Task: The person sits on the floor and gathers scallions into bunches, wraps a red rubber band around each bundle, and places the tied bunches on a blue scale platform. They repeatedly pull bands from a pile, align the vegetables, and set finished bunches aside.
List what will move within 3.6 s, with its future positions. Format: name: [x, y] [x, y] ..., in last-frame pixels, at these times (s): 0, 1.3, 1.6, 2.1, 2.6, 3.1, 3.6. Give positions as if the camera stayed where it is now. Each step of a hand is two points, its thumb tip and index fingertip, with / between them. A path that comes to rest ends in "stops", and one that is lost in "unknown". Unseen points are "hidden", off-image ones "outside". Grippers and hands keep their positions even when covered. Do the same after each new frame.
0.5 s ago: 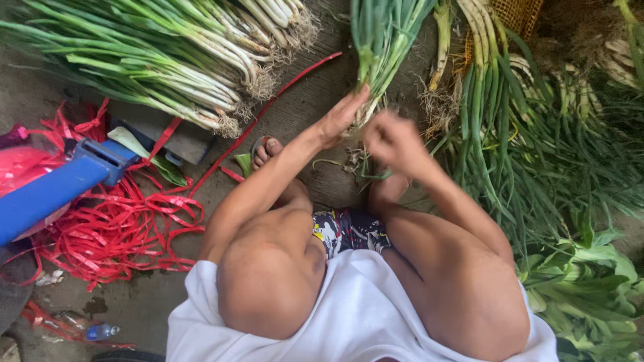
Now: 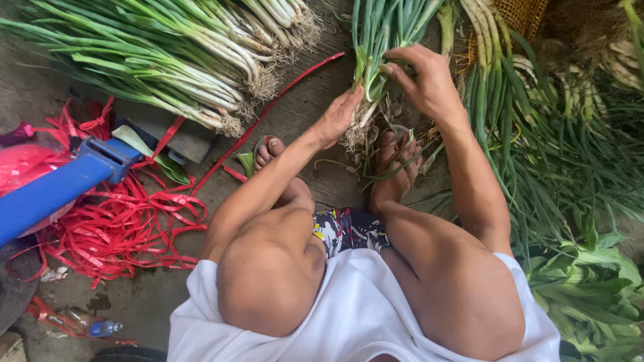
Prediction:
bunch of green scallions: [382, 48] [391, 45] [389, 48] [388, 49] [388, 48] [400, 60] [393, 48]
left hand: [361, 85]/[373, 73] [375, 90]/[351, 51] [383, 103]/[377, 83] [374, 99]/[379, 88] [369, 86]/[379, 81] [375, 97]/[378, 96] [377, 101]/[369, 60]
right hand: [386, 69]/[386, 55] [427, 61]/[416, 58] [408, 84]/[402, 74] [396, 58]/[393, 56] [378, 96]/[377, 91] [351, 156]/[347, 149] [389, 90]/[390, 81]

